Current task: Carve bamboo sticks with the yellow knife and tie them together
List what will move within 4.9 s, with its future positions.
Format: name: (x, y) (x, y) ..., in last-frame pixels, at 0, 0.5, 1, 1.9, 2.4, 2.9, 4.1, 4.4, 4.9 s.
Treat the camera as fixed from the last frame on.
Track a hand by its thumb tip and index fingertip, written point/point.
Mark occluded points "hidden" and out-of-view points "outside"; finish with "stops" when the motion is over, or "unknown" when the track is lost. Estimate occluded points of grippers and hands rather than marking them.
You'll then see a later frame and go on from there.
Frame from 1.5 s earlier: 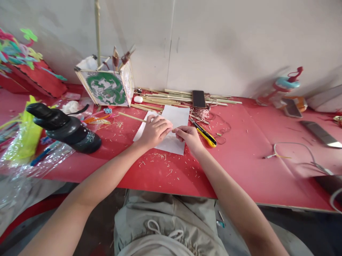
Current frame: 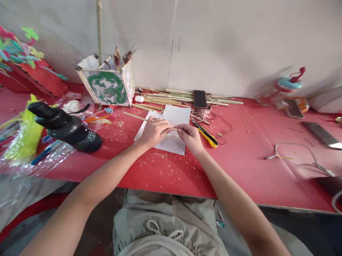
thin bamboo sticks: (157, 124) (158, 125) (158, 125) (153, 124) (150, 129) (152, 128) (153, 123) (149, 121) (150, 120)
dark red string: (223, 127) (223, 127) (223, 127) (219, 129) hidden hidden (209, 111) (192, 122) (172, 127)
left hand: (174, 129)/(173, 129) (175, 130)/(172, 132) (174, 130)/(173, 132) (171, 129)/(171, 128) (169, 125)/(169, 124) (171, 127)/(170, 123) (170, 125)/(168, 125) (167, 121)/(164, 122) (167, 121)/(165, 120)
right hand: (178, 130)/(176, 128) (177, 132)/(181, 132) (177, 133)/(181, 133) (229, 141)/(227, 142) unknown

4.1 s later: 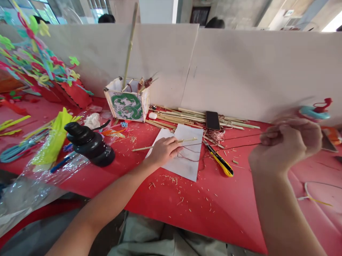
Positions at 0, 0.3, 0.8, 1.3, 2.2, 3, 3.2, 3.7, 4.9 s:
dark red string: (227, 144) (205, 147) (187, 154) (185, 154) (191, 152) (184, 148) (182, 151) (180, 149) (187, 156)
left hand: (183, 149)/(180, 147) (179, 144)/(176, 144) (181, 146)/(178, 144) (176, 147)/(179, 144) (183, 153)/(184, 147) (182, 152)/(182, 141) (178, 148)/(179, 140) (177, 142)/(183, 138) (178, 149)/(187, 145)
right hand: (276, 129)/(286, 127) (252, 143)/(257, 138) (192, 147)/(191, 139) (187, 148)/(185, 151) (194, 146)/(192, 147) (184, 150)/(182, 151) (182, 152)/(180, 153) (181, 153)/(180, 156) (190, 148)/(191, 150)

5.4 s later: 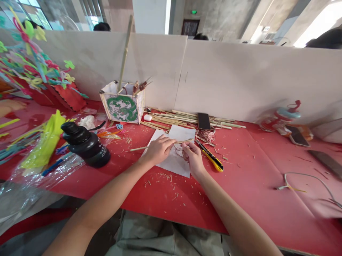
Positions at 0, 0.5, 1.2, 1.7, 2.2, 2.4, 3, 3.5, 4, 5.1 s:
left hand: (172, 145)/(178, 142) (176, 147)/(177, 145) (176, 148)/(177, 149) (177, 147)/(178, 146) (174, 145)/(174, 143) (173, 144)/(175, 142) (174, 146)/(177, 144) (175, 146)/(177, 144) (177, 151)/(180, 149) (173, 148)/(176, 146)
right hand: (182, 143)/(182, 147) (182, 144)/(182, 145) (182, 144)/(183, 147) (184, 143)/(185, 148) (185, 143)/(185, 146) (181, 144)/(179, 146) (178, 147)/(175, 147) (181, 146)/(179, 145) (179, 149)/(178, 154) (176, 150)/(177, 157)

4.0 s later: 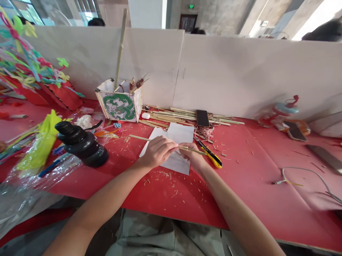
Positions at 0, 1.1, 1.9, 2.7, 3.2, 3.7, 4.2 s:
thin bamboo sticks: (167, 144) (164, 142) (158, 140) (161, 143) (159, 140) (163, 143) (166, 144)
dark red string: (178, 150) (178, 145) (176, 144) (183, 150) (175, 144) (184, 153) (180, 148)
left hand: (176, 149)/(178, 146) (172, 146)/(174, 143) (172, 143)/(173, 144) (176, 149)/(176, 150) (172, 141)/(174, 138) (173, 145)/(178, 144) (177, 147)/(180, 142)
right hand: (177, 147)/(177, 151) (175, 148)/(176, 154) (179, 146)/(179, 152) (186, 142)/(185, 146) (175, 148)/(174, 152) (184, 145)/(185, 146) (178, 148)/(179, 151)

